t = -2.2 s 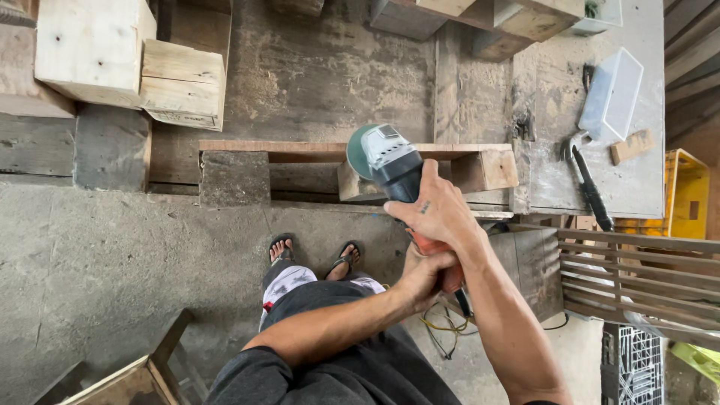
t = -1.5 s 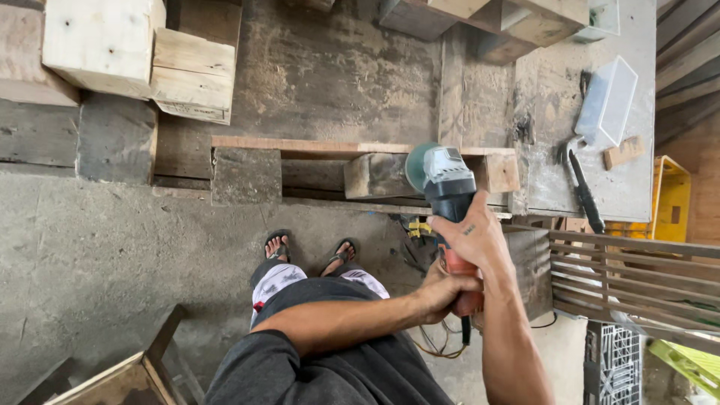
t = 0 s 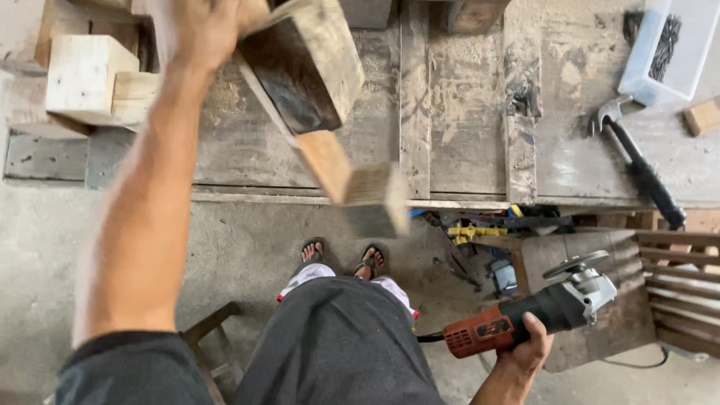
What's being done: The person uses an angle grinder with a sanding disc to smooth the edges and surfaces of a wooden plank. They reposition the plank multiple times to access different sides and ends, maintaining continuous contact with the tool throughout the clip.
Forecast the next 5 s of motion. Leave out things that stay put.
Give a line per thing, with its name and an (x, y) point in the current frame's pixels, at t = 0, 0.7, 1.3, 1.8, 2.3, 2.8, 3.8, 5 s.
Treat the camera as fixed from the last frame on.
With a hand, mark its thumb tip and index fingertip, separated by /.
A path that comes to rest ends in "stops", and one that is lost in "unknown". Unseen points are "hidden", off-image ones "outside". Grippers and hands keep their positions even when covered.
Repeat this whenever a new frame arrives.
orange and black angle grinder: (536, 314) (527, 300) (520, 305) (500, 268) (444, 239) (400, 240) (303, 264) (404, 251)
wooden plank with three blocks: hidden (317, 165) (297, 176) stops
right hand: (530, 319)/(535, 298) (520, 308)/(522, 285) (511, 313)/(516, 291) (481, 280)/(499, 259) (419, 249)/(451, 228) (377, 252)/(424, 239) (280, 276)/(326, 241) (393, 271)/(425, 242)

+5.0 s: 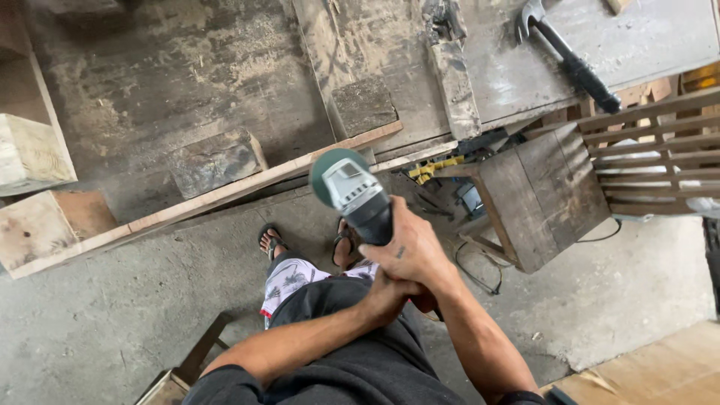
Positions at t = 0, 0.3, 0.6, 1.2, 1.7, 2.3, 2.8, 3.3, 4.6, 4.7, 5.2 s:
orange and black angle grinder: (371, 222) (438, 193) (456, 178) (468, 163) (429, 165) (405, 186) (446, 150) (452, 143) (453, 139) (430, 146) (335, 193)
left hand: (423, 288)/(425, 268) (463, 261)/(466, 234) (486, 248)/(486, 220) (507, 233)/(511, 209) (475, 230)/(480, 207) (458, 246)/(456, 221) (487, 220)/(483, 194) (493, 207)/(486, 181) (491, 205)/(487, 176) (475, 216)/(468, 187) (399, 254)/(392, 215)
right hand: (366, 249)/(390, 206) (421, 208)/(453, 181) (438, 190)/(470, 168) (445, 176)/(487, 155) (407, 181)/(449, 154) (385, 204)/(420, 170) (420, 167)/(455, 134) (429, 156)/(459, 130) (430, 150)/(467, 119) (409, 165)/(443, 132) (313, 224)/(344, 177)

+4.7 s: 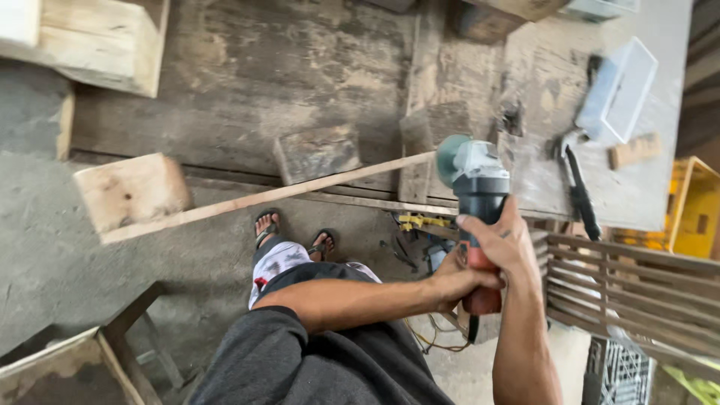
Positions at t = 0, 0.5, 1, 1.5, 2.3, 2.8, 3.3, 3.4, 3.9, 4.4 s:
orange and black angle grinder: (481, 210) (396, 216) (406, 211) (384, 228) (393, 213) (387, 194) (402, 179) (402, 177) (376, 180) (363, 187)
left hand: (499, 282)/(496, 256) (434, 291)/(432, 255) (435, 293)/(441, 261) (425, 305)/(431, 269) (430, 278)/(431, 249) (429, 255)/(431, 225) (432, 244)/(436, 222) (432, 241)/(435, 220) (418, 244)/(419, 218) (416, 246)/(415, 216)
right hand: (463, 219)/(493, 204) (375, 237)/(413, 207) (372, 234)/(413, 204) (363, 243)/(404, 209) (376, 230)/(409, 178) (372, 211)/(406, 170) (374, 195)/(415, 157) (374, 193)/(414, 155) (359, 200)/(394, 158) (350, 207)/(376, 153)

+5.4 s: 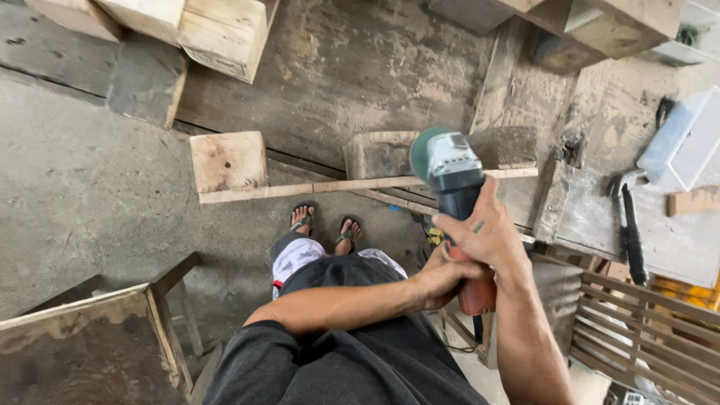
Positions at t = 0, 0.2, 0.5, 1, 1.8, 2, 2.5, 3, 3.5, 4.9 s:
orange and black angle grinder: (459, 206) (431, 222) (460, 209) (470, 215) (469, 234) (464, 221) (468, 242) (457, 213) (477, 187) (445, 176)
left hand: (478, 274)/(482, 248) (466, 288)/(471, 257) (476, 276)/(483, 251) (489, 283)/(492, 260) (497, 302)/(496, 277) (492, 290)/(492, 272) (505, 301)/(496, 281) (492, 270)/(475, 252) (493, 256)/(455, 222) (464, 240)/(421, 215)
right hand: (431, 221)/(472, 187) (418, 238)/(453, 194) (431, 224)/(472, 188) (448, 227)/(494, 197) (447, 240)/(487, 213) (447, 229)/(485, 203) (456, 240)/(478, 202) (453, 212)/(460, 181) (470, 197)/(478, 165) (445, 181)/(440, 156)

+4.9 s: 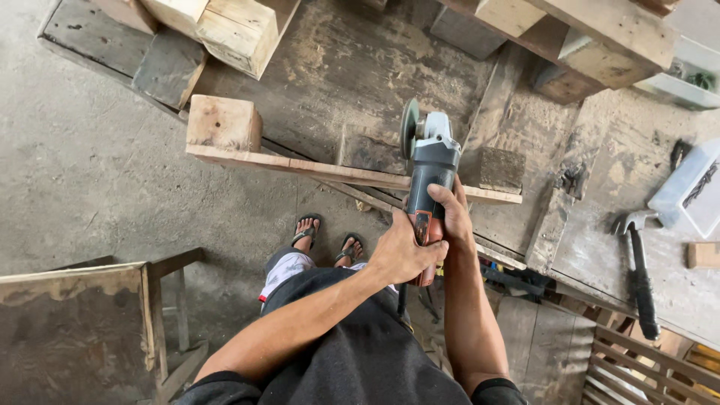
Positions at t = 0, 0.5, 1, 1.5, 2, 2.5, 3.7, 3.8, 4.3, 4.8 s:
orange and black angle grinder: (431, 186) (427, 216) (424, 243) (433, 246) (400, 246) (426, 230) (542, 283) (542, 271) (541, 251) (508, 253)
left hand: (443, 251)/(407, 224) (438, 285)/(451, 258) (427, 325)/(448, 293) (427, 328)/(451, 302) (407, 333)/(426, 302) (431, 312)/(448, 283) (526, 352)/(538, 336) (532, 338)/(543, 321) (541, 321)/(549, 301) (529, 328)/(541, 301)
right hand: (428, 188)/(428, 167) (405, 227)/(449, 193) (397, 251)/(452, 214) (400, 249)/(459, 223) (366, 252)/(423, 211) (399, 239)/(453, 210) (519, 280)/(573, 282) (516, 271)/(566, 268) (515, 256)/(560, 237) (503, 257)/(551, 229)

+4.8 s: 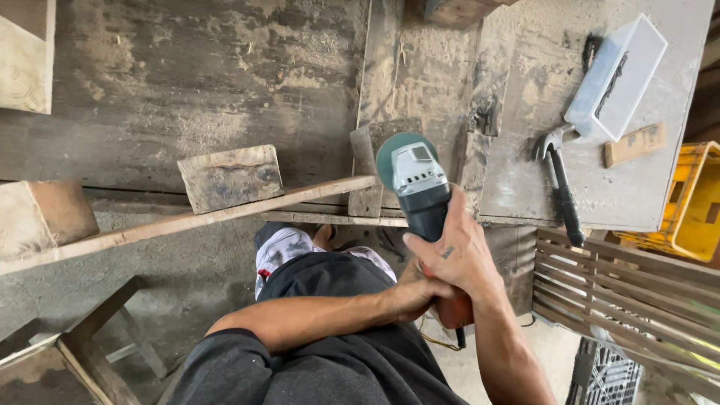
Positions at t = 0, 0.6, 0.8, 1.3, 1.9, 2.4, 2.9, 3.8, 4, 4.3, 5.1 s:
orange and black angle grinder: (428, 218) (462, 218) (437, 226) (460, 227) (473, 241) (451, 229) (451, 233) (447, 226) (446, 192) (449, 199) (442, 196)
left hand: (461, 288)/(470, 253) (466, 295)/(474, 266) (459, 302)/(469, 269) (465, 304)/(475, 274) (480, 314)/(485, 287) (470, 303)/(474, 279) (471, 299)/(475, 273) (468, 291)/(471, 263) (465, 271)/(465, 246) (470, 272)/(473, 248) (466, 266)/(467, 240)
right hand: (420, 232)/(463, 185) (430, 231)/(478, 199) (421, 240)/(471, 197) (430, 240)/(483, 195) (450, 248)/(500, 216) (432, 238)/(475, 205) (433, 229)/(476, 203) (424, 223)/(469, 191) (430, 207)/(471, 187) (431, 211)/(473, 186) (424, 206)/(465, 173)

